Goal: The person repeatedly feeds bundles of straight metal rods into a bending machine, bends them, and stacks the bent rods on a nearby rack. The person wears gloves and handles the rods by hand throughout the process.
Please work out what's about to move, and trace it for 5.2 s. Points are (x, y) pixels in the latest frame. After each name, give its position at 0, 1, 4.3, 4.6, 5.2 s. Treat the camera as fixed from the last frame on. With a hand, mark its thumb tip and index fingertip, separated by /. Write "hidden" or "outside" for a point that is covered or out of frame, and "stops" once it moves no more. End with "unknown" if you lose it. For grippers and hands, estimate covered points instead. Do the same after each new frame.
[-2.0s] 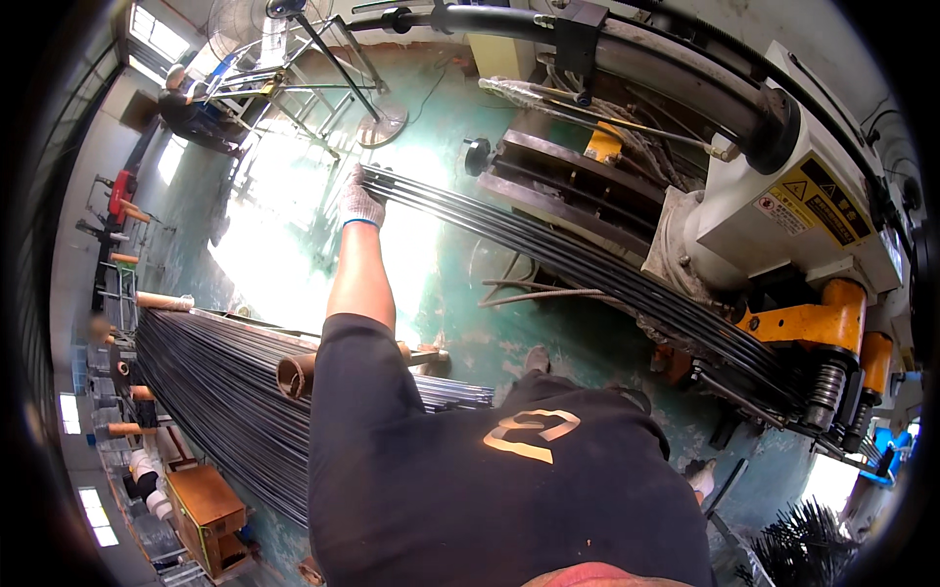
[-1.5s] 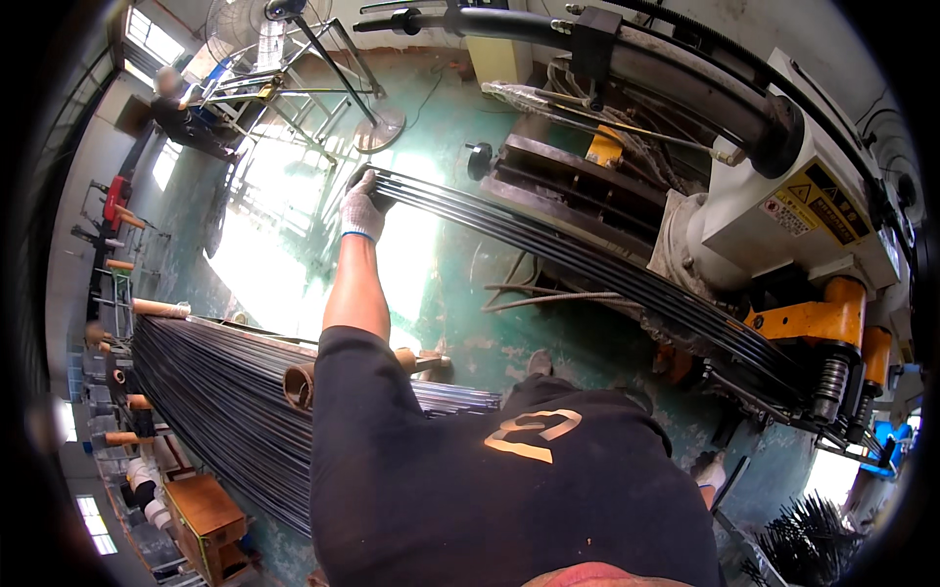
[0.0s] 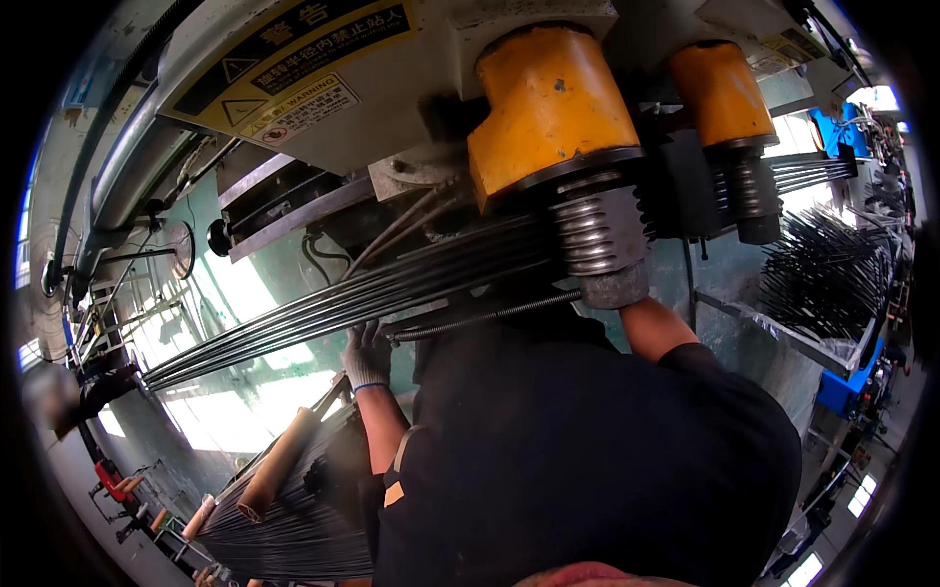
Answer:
bundle of black metal rods: (492, 255) (510, 190) (580, 185) (578, 199) (582, 206)
left hand: (379, 331)/(377, 322) (309, 306)/(322, 305) unknown
right hand: (591, 249)/(596, 251) (707, 291)/(710, 293) (659, 168)/(662, 150) (650, 187)/(658, 161) (657, 187)/(665, 159)

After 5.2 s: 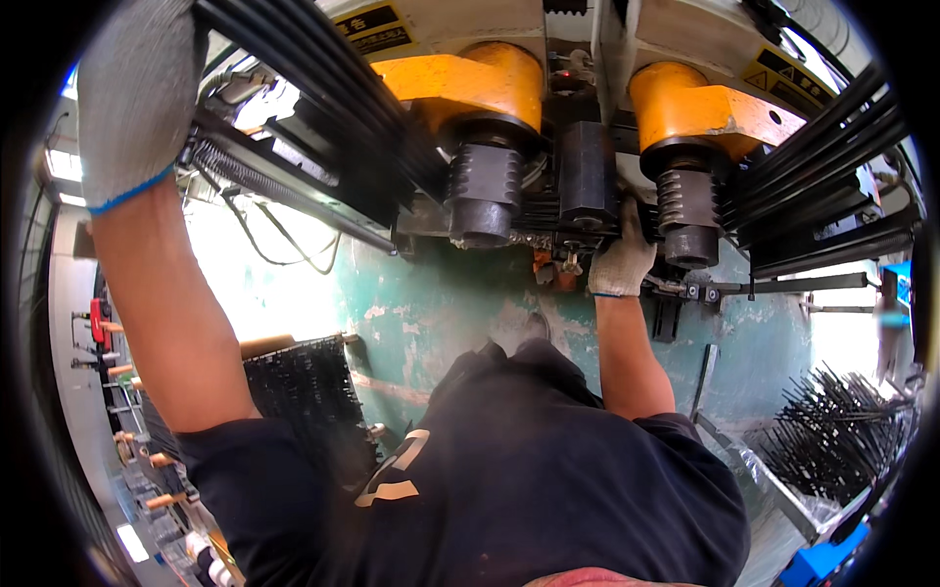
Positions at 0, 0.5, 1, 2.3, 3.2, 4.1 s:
bundle of black metal rods: (540, 214) (539, 226) (495, 436) outside hidden hidden
right hand: (614, 212)/(632, 190) (615, 210)/(636, 185) (615, 301)/(620, 278) outside outside (247, 411)/(248, 403)

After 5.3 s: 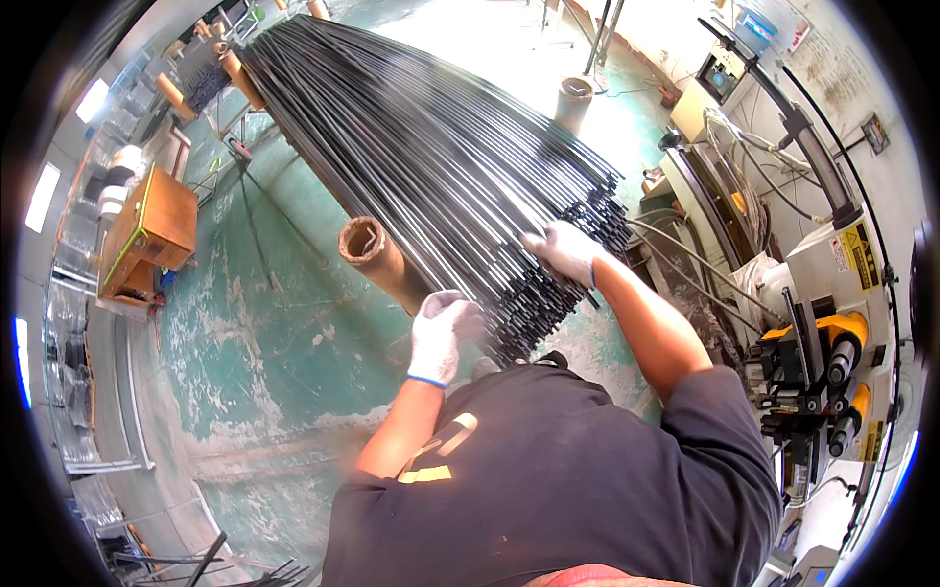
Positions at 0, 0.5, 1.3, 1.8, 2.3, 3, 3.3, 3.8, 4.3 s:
bundle of black metal rods: (463, 183) (517, 269) (658, 363) (744, 349) (762, 366) (769, 349) (763, 347) (759, 348) (745, 335)
left hand: (463, 302)/(459, 295) (532, 251)/(538, 258) (735, 251)/(731, 252) (773, 165)/(780, 165) (754, 201)/(757, 209) (757, 198)/(762, 205) (781, 232)/(783, 240) (772, 223)/(775, 232) (777, 223)/(778, 234)
right hand: (529, 245)/(549, 262) (649, 472)/(667, 473) (748, 497)/(751, 491) (795, 454)/(793, 450) (816, 440)/(812, 438) (806, 421)/(807, 416) (808, 419)/(810, 415) (800, 429)/(802, 428) (772, 435)/(773, 442)

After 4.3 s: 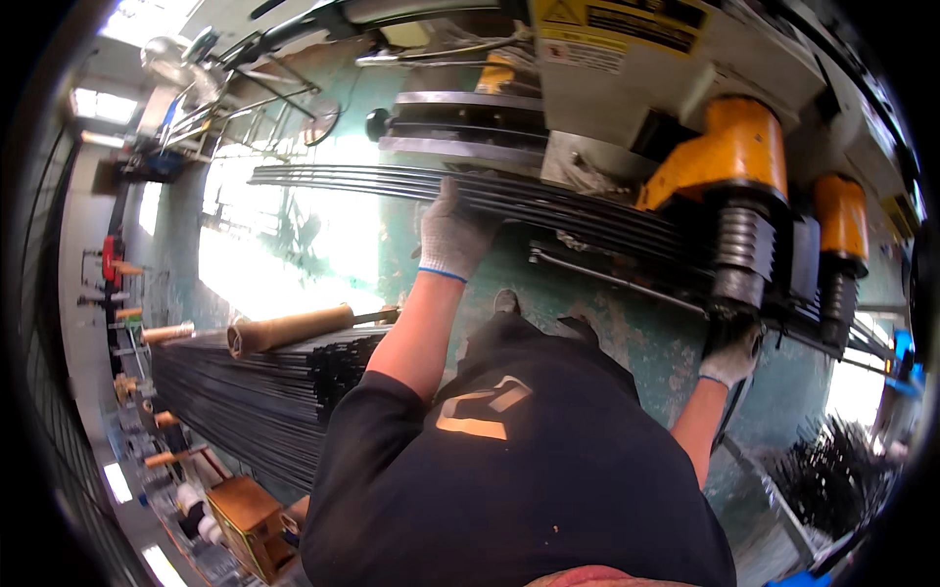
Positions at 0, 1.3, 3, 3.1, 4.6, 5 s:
bundle of black metal rods: (617, 223) (470, 191) (705, 218) (705, 218) (727, 221) (741, 209)
left hand: (445, 178)/(474, 169) (251, 176)/(268, 166) (458, 220)/(474, 214) (453, 214)/(471, 209) unknown
right hand: (736, 323)/(750, 316) (656, 351)/(650, 354) (648, 399)/(647, 403) (653, 396)/(652, 400) (802, 266)/(803, 258) (800, 264)/(801, 256)

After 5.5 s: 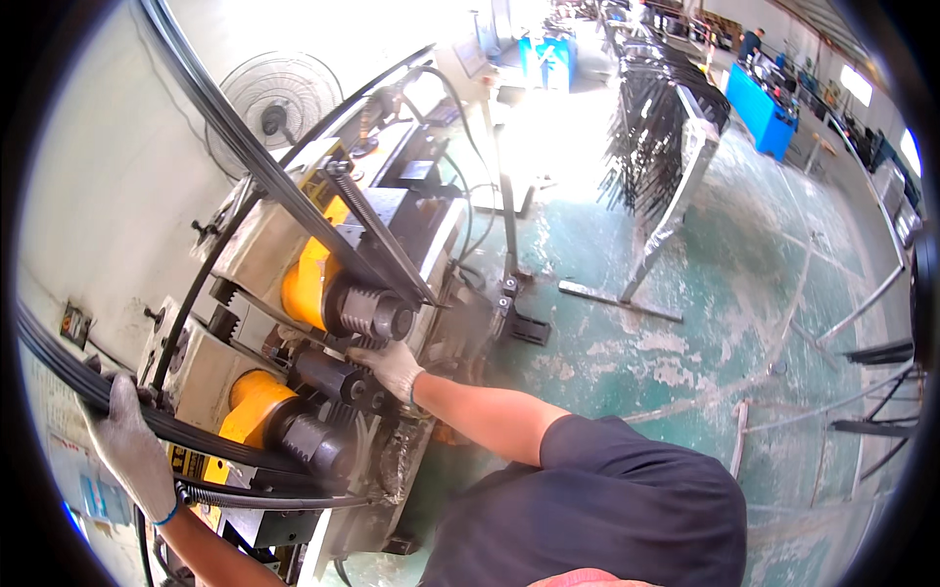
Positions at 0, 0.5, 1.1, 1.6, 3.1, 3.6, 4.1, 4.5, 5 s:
bundle of black metal rods: (352, 374) (345, 375) (345, 383) (351, 391) (461, 474) outside outside hidden hidden
left hand: (118, 379)/(104, 361) (121, 380)/(108, 364) (122, 398)/(107, 379) (153, 421)/(138, 392) outside unknown
right hand: (354, 352)/(354, 341) (359, 353)/(352, 348) (357, 350)/(359, 346) (367, 359)/(367, 355) (441, 392)/(425, 382) (472, 586)/(466, 586) outside unknown

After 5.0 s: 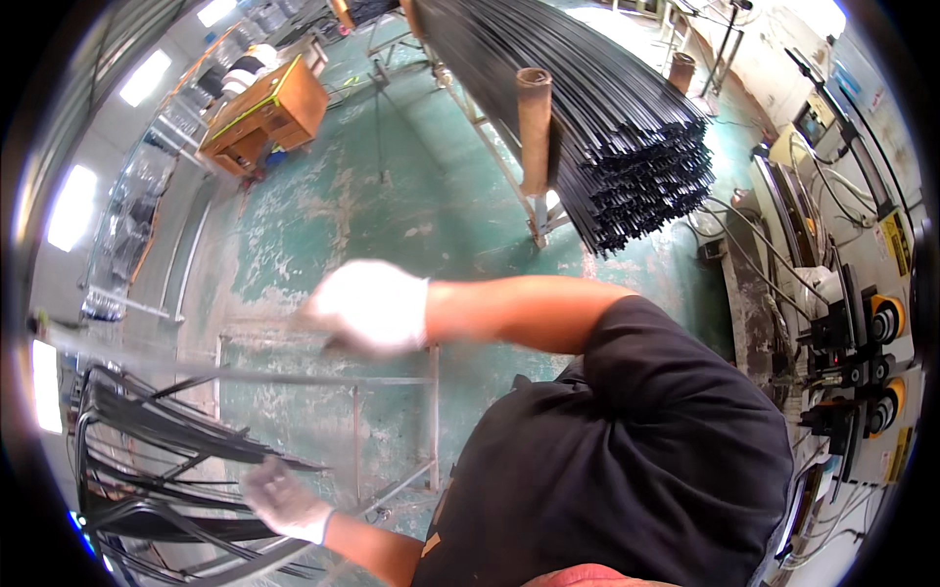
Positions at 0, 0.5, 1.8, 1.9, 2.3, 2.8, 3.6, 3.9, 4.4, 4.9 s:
bundle of black metal rods: hidden hidden (603, 104) (621, 124) (648, 156) (780, 272) (847, 305) (848, 313) (842, 322) (845, 310)
left hand: (254, 491)/(261, 477) (497, 221)/(498, 219) (600, 129)/(603, 137) (609, 121)/(615, 133) (656, 137)/(660, 141) (767, 145)/(765, 147) (822, 172)/(824, 182) (830, 211)/(832, 223) (814, 175)/(817, 185) (822, 189)/(826, 201)
right hand: (345, 345)/(322, 318) (610, 109)/(631, 112) (674, 198)/(685, 204) (706, 263)/(717, 263) (735, 347)/(747, 349) (786, 454)/(786, 453) (854, 415)/(847, 416) (858, 404)/(857, 403) (841, 409)/(842, 412) (847, 412)/(844, 414)

